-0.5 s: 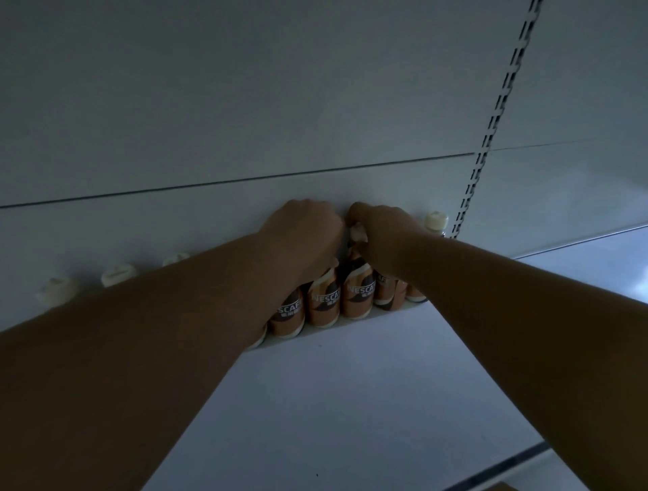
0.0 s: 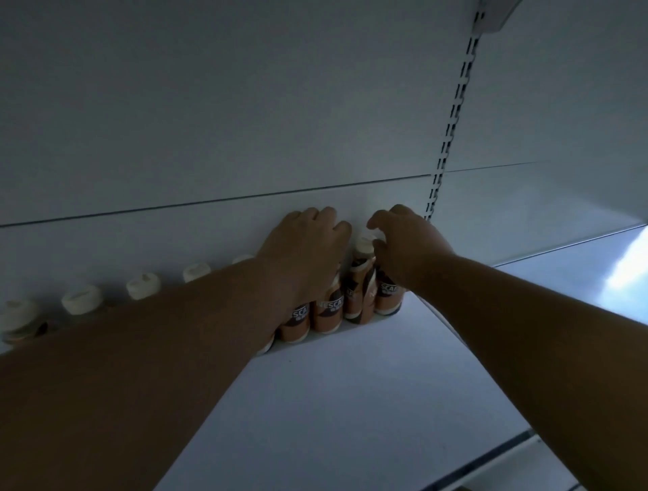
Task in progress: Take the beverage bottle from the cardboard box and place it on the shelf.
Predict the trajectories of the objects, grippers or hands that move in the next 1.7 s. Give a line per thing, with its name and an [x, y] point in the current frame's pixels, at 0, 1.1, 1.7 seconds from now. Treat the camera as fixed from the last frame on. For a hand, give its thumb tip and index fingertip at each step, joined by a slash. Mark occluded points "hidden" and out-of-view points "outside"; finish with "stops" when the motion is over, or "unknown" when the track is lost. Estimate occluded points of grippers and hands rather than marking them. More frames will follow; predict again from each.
Nescafe coffee bottle: [360, 285] [377, 289] [373, 288]
Nescafe coffee bottle: [390, 292] [400, 281] [396, 280]
left hand: [337, 253]/[340, 233] [390, 249]/[376, 236] [380, 245]/[372, 230]
right hand: [376, 239]/[366, 219] [397, 243]/[385, 228] [389, 248]/[384, 230]

